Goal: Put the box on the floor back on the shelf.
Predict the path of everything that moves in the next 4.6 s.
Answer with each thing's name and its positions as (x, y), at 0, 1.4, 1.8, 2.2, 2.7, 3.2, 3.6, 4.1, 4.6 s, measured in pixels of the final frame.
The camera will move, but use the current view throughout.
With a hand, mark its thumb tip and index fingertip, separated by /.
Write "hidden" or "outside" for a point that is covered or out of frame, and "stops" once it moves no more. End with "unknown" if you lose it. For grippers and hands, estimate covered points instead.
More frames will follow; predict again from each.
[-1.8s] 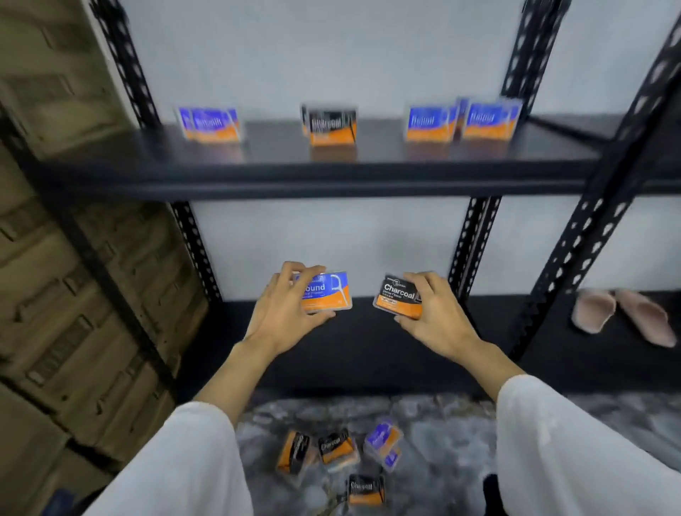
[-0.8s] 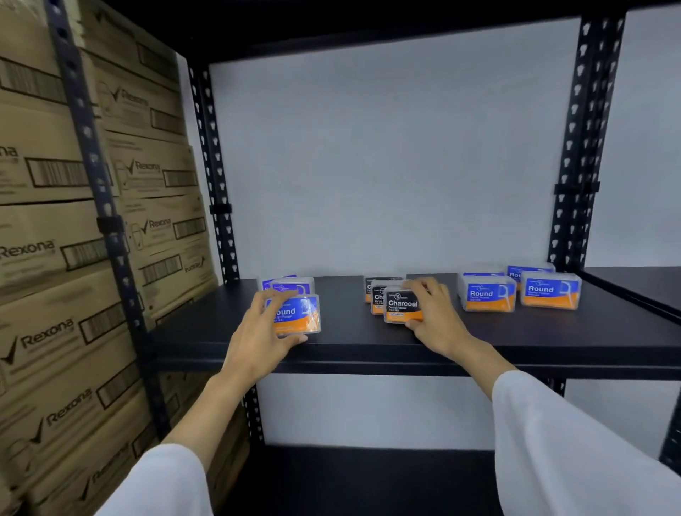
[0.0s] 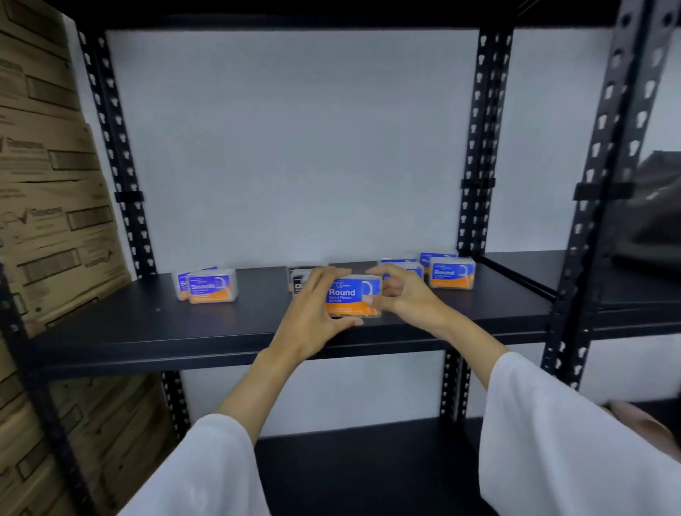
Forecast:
blue and orange Round floss box: (353, 296) (455, 280) stops
black and orange Charcoal floss box: outside outside outside outside outside outside outside outside (278, 472)
purple and orange Smooth floss box: outside outside outside outside outside outside outside outside (368, 436)
left hand: (363, 320)/(349, 271) (379, 398)/(379, 392) (388, 418)/(388, 414) outside/(363, 511) outside outside outside outside (308, 495)/(278, 424)
right hand: (364, 300)/(365, 275) (472, 299)/(483, 281) (452, 379)/(444, 372) (416, 498)/(408, 485) outside outside outside outside (361, 467)/(366, 404)

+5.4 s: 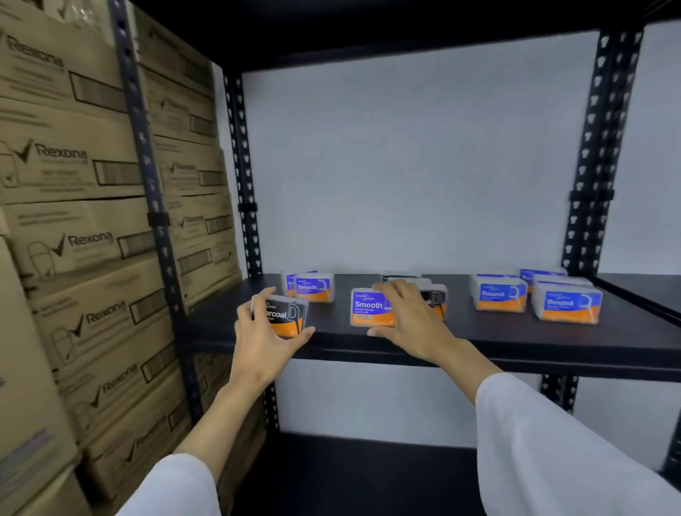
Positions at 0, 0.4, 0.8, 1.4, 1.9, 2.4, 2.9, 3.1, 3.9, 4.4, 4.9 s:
black and orange Charcoal floss box: (281, 316) (229, 314) (237, 309) (372, 304) (377, 304) (372, 303) stops
purple and orange Smooth floss box: (373, 307) (321, 299) stops
left hand: (313, 330)/(275, 287) (257, 327)/(220, 288) (267, 322)/(230, 287) (402, 319)/(362, 290) (384, 317)/(366, 286) (374, 324)/(357, 309) (379, 438)/(374, 425) (387, 515)/(383, 502) outside outside outside
right hand: (367, 330)/(373, 283) (318, 310)/(319, 279) (322, 304)/(325, 272) (467, 354)/(465, 357) (468, 392)/(466, 381) (467, 398)/(465, 386) (469, 477)/(465, 462) outside outside outside outside

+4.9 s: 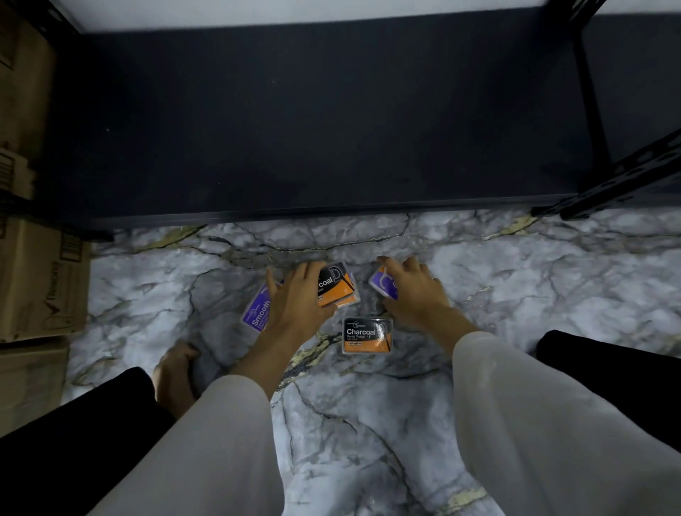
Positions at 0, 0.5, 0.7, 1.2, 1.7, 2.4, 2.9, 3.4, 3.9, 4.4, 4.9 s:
black and orange Charcoal floss box: (333, 285) (331, 232) (298, 157) hidden hidden hidden hidden hidden hidden hidden hidden
purple and orange Smooth floss box: (388, 282) (459, 233) (605, 171) hidden hidden hidden hidden hidden hidden hidden hidden
left hand: (338, 300)/(323, 259) (339, 275)/(313, 175) (328, 251)/outside unknown
right hand: (386, 300)/(384, 255) (445, 265)/(454, 158) (552, 235)/outside unknown

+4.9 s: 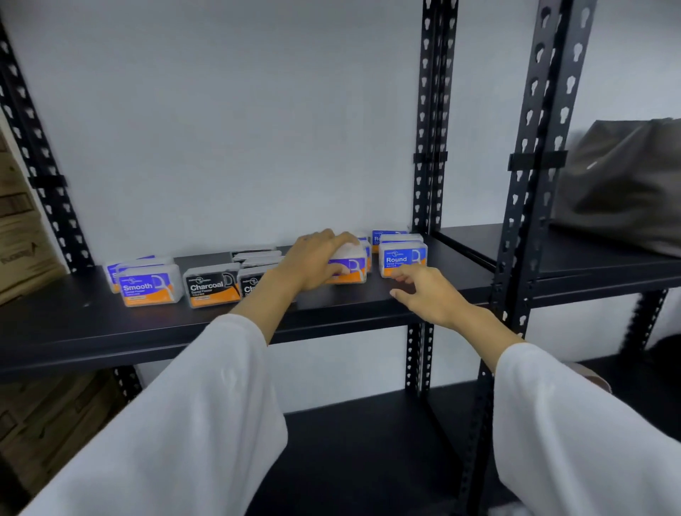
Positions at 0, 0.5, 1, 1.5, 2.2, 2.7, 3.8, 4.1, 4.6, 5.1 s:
purple and orange Smooth floss box: (345, 265) (167, 269) (121, 305) (126, 300) (120, 301) stops
purple and orange Smooth floss box: hidden hidden hidden hidden outside hidden outside outside (117, 398) (16, 292)
black and orange Charcoal floss box: hidden hidden hidden hidden outside outside outside outside (248, 387) (197, 289)
left hand: (347, 267)/(356, 239) (157, 275)/(165, 242) (117, 303)/(128, 278) (137, 300)/(135, 275) (242, 483)/(249, 468) outside outside outside/(223, 486) (134, 427)/(114, 355) (29, 327)/(8, 262)
right hand: (391, 291)/(389, 275) (300, 278)/(305, 270) (304, 298)/(309, 297) (306, 300)/(308, 299) (328, 481)/(329, 461) outside outside outside/(315, 495) (243, 425)/(249, 355) (185, 322)/(190, 260)

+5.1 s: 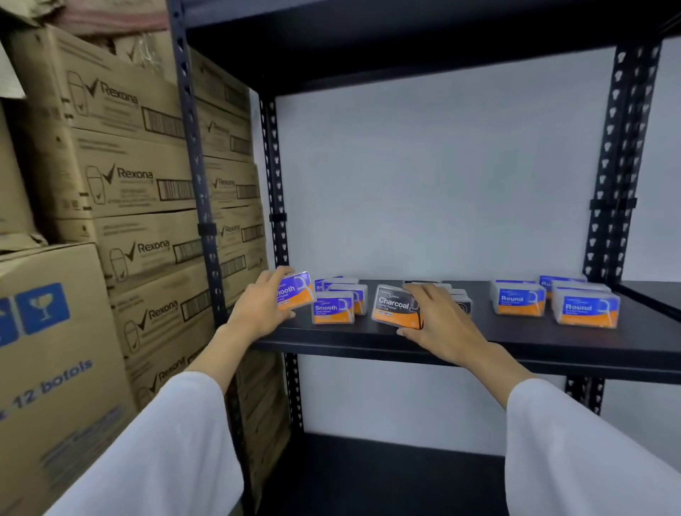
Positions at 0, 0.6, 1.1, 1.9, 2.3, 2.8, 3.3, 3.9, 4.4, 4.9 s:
black and orange Charcoal floss box: (397, 306) (381, 313) stops
blue and orange Round floss box: outside outside outside outside outside outside outside outside outside (363, 505)
left hand: (297, 314)/(291, 270) (287, 305)/(293, 285) (294, 302)/(297, 280) (300, 294)/(299, 278) (349, 356)/(350, 349) outside outside outside outside outside/(357, 474)
right hand: (398, 329)/(403, 283) (380, 320)/(381, 288) (385, 320)/(386, 290) (388, 314)/(386, 288) (424, 388)/(421, 376) outside outside outside outside outside/(450, 489)

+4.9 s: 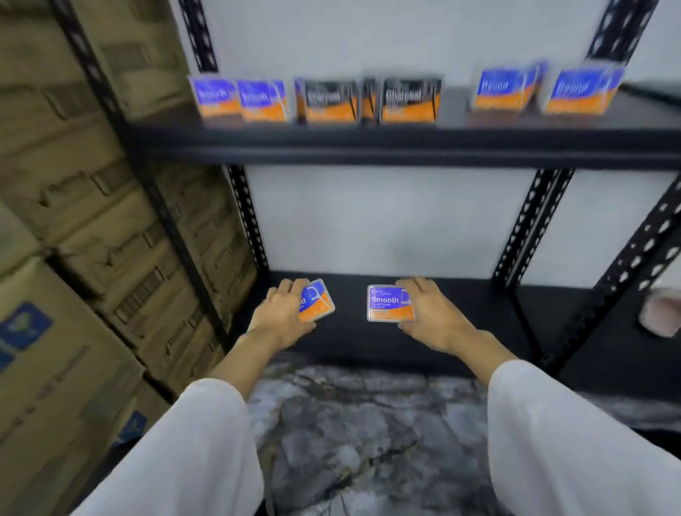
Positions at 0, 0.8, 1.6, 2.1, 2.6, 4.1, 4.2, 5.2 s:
blue and orange Round floss box: (313, 302) (151, 147) (122, 140) (166, 97) (390, 58) (549, 94) (551, 93) (561, 84)
purple and orange Smooth floss box: (392, 303) (258, 125) (206, 103) stops
left hand: (314, 323)/(307, 279) (161, 173)/(134, 103) (134, 162)/(111, 104) (179, 124)/(156, 64) (324, 100)/(311, 66) (510, 133)/(494, 106) (510, 134)/(494, 106) (481, 84)/(486, 76)
right hand: (399, 320)/(396, 283) (259, 142)/(254, 77) (207, 118)/(200, 67) (180, 94)/(186, 66) (405, 65)/(418, 22) (568, 99)/(591, 64) (570, 99)/(599, 61) (581, 85)/(587, 71)

